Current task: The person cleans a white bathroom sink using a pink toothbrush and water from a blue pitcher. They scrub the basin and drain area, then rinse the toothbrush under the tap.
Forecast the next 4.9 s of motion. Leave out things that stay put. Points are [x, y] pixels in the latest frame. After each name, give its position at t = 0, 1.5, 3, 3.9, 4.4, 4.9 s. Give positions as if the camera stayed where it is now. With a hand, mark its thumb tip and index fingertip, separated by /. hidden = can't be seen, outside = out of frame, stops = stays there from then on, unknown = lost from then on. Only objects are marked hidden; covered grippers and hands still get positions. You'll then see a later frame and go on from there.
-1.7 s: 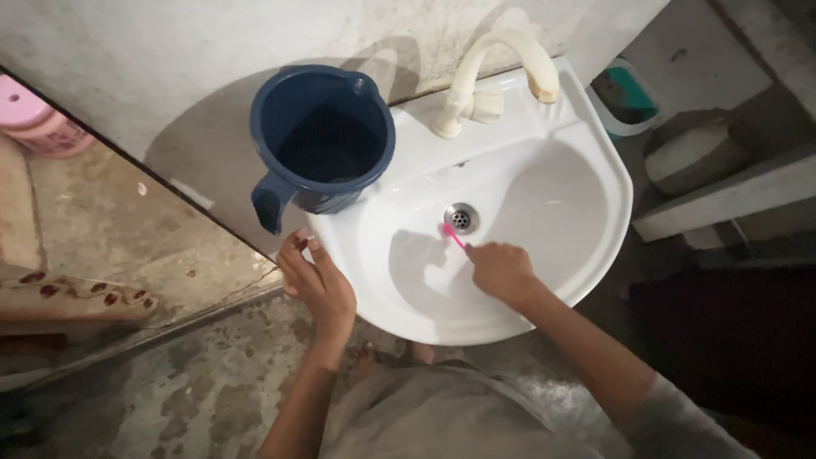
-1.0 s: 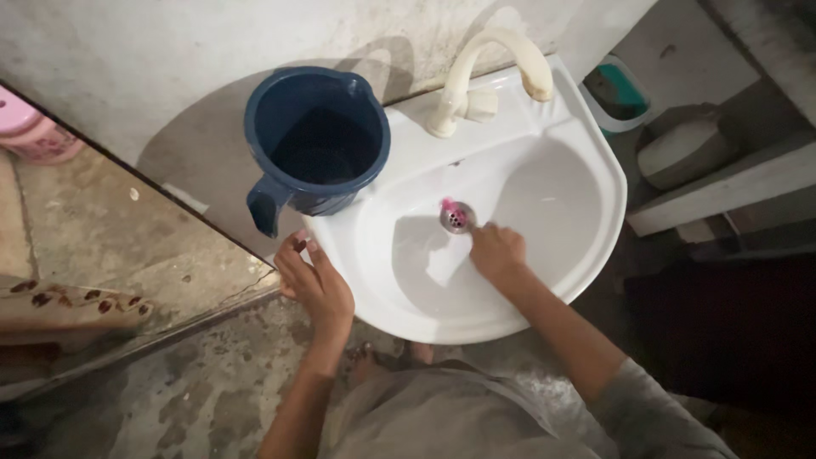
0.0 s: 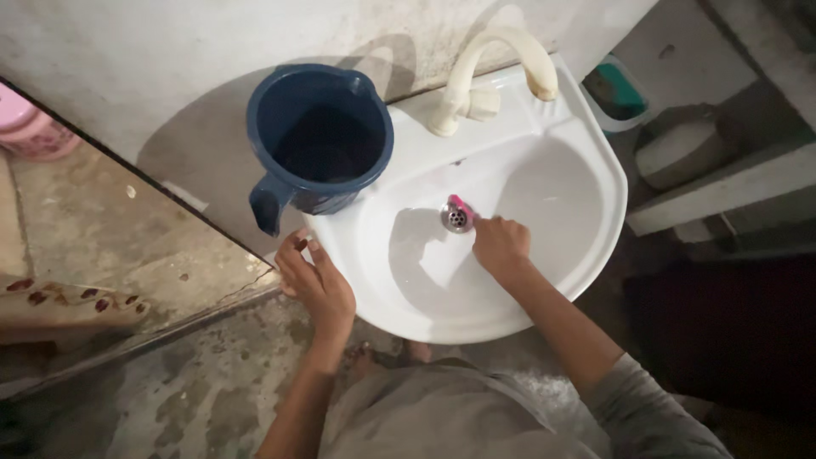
pink toothbrush: [467, 212] [481, 233] [436, 241] [456, 236] [455, 221] [455, 229]
left hand: [316, 241]/[306, 229] [316, 237]/[306, 226] [314, 236]/[309, 226] [309, 241]/[303, 229] [314, 243]/[302, 230] [266, 230]/[249, 213]
right hand: [485, 237]/[476, 226] [489, 257]/[490, 258] [465, 258]/[450, 248] [479, 261]/[462, 249] [478, 245]/[462, 233] [478, 251]/[463, 242]

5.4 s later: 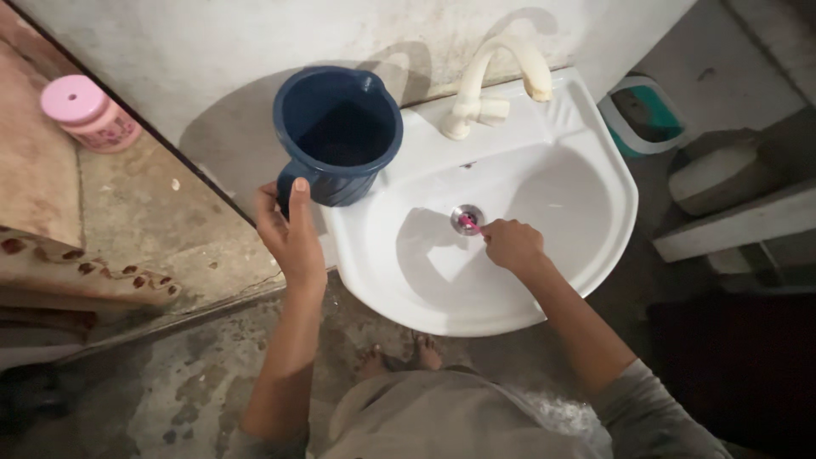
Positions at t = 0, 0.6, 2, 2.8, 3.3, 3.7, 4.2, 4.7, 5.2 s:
blue plastic pitcher: [338, 134] [218, 243] outside [97, 19] outside [286, 20] [349, 77] [364, 106] [351, 74]
pink toothbrush: [477, 226] [488, 238] hidden hidden hidden hidden hidden hidden hidden
left hand: [296, 186]/[294, 187] [189, 328]/[193, 326] outside outside outside [232, 5]/[236, 16] [301, 71]/[313, 61] [304, 78]/[321, 61] [289, 69]/[309, 59]
right hand: [491, 239]/[484, 232] [502, 252]/[504, 228] outside [66, 14]/[89, 12] outside [274, 12]/[295, 18] [346, 79]/[350, 78] [344, 103]/[349, 104] [339, 81]/[346, 80]

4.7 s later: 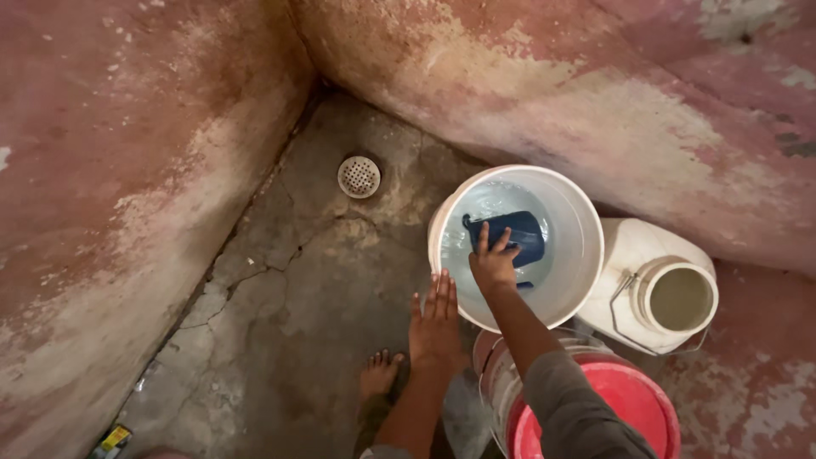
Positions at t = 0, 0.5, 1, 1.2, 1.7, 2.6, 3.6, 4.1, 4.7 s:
blue plastic pitcher: [509, 237] [506, 247] outside outside hidden hidden hidden hidden hidden
left hand: [460, 344]/[448, 277] [445, 376]/[443, 312] outside outside unknown
right hand: [475, 259]/[478, 251] [510, 286]/[519, 275] outside outside unknown

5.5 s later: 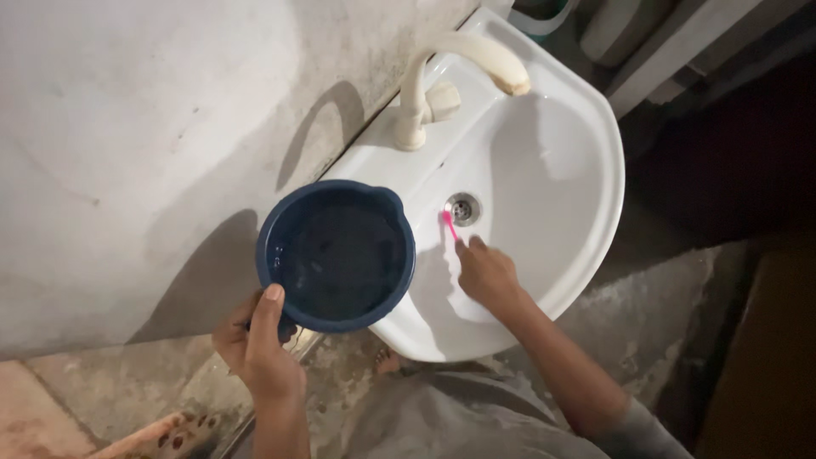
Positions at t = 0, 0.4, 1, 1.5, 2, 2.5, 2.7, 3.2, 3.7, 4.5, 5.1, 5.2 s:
pink toothbrush: [454, 231] [463, 240] [458, 234] [452, 214] [449, 233] [450, 211] [446, 227] [448, 226] [453, 220] [457, 228] [488, 229] [471, 238]
left hand: [271, 291]/[283, 298] [273, 290]/[282, 292] [270, 292]/[282, 319] [270, 290]/[285, 317] [269, 288]/[286, 315] [269, 285]/[282, 324] [268, 289]/[287, 315] [268, 290]/[285, 322] [269, 291]/[283, 325] [269, 289]/[287, 315] [267, 286]/[279, 312] [270, 281]/[279, 301]
right hand: [469, 260]/[460, 243] [488, 267]/[467, 248] [477, 264]/[462, 249] [458, 245]/[459, 240] [450, 266]/[452, 249] [448, 250]/[449, 243] [450, 259]/[450, 254] [455, 253]/[452, 251] [459, 252]/[457, 250] [481, 261]/[466, 246] [513, 263]/[492, 245] [506, 265]/[484, 246]

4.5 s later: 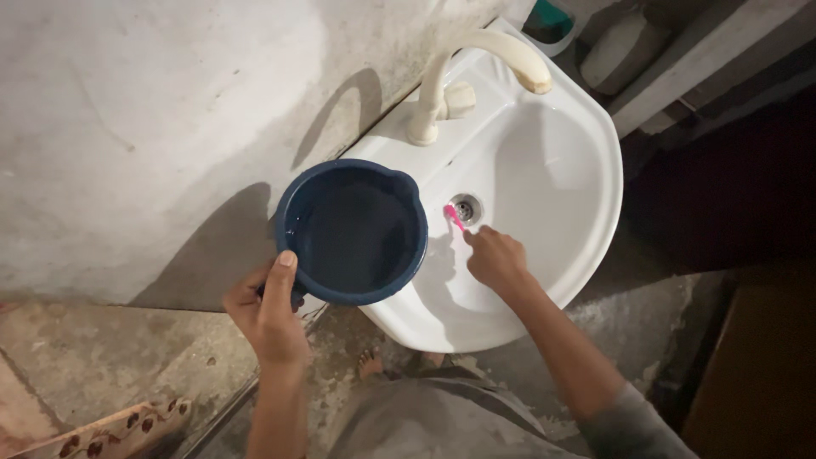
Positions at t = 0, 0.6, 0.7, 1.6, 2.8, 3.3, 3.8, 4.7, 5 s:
blue plastic pitcher: [352, 232] [351, 230] [355, 227] [405, 231] [410, 225] [415, 224] [416, 224] [423, 221] [426, 221]
pink toothbrush: [459, 223] [490, 227] [474, 235] [467, 235] [460, 219] [470, 238] [461, 221] [475, 239] [468, 234]
left hand: [285, 254]/[299, 283] [284, 251]/[293, 277] [288, 246]/[294, 266] [362, 207]/[346, 244] [375, 189]/[355, 236] [381, 184]/[366, 225] [384, 190]/[362, 233] [399, 179]/[372, 216] [407, 178]/[381, 219]
right hand: [483, 255]/[469, 240] [513, 259]/[494, 241] [507, 260]/[486, 241] [490, 267]/[470, 243] [472, 249]/[468, 242] [483, 263]/[480, 252] [482, 248]/[477, 249] [489, 260]/[486, 258] [485, 260]/[481, 259]

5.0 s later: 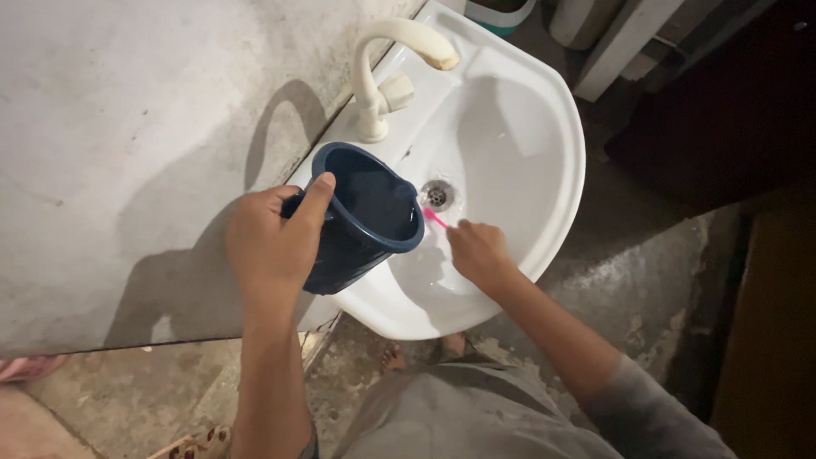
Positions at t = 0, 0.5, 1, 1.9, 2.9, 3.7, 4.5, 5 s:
blue plastic pitcher: [360, 217] [332, 227] [313, 228] [319, 227] [378, 216] [377, 214] [384, 213] [387, 211]
pink toothbrush: [440, 222] [464, 237] [463, 196] [464, 202] [464, 195] [464, 200] [469, 204] [476, 198]
left hand: [328, 179]/[318, 222] [273, 210]/[279, 237] [249, 229]/[257, 258] [259, 218]/[267, 256] [356, 172]/[341, 203] [354, 170]/[339, 209] [364, 163]/[348, 198] [366, 163]/[350, 203]
right hand: [460, 244]/[457, 244] [482, 256]/[481, 256] [477, 219]/[476, 219] [486, 219]/[482, 223] [478, 222]/[479, 221] [479, 224]/[479, 227] [489, 223]/[486, 226] [497, 216]/[489, 213]

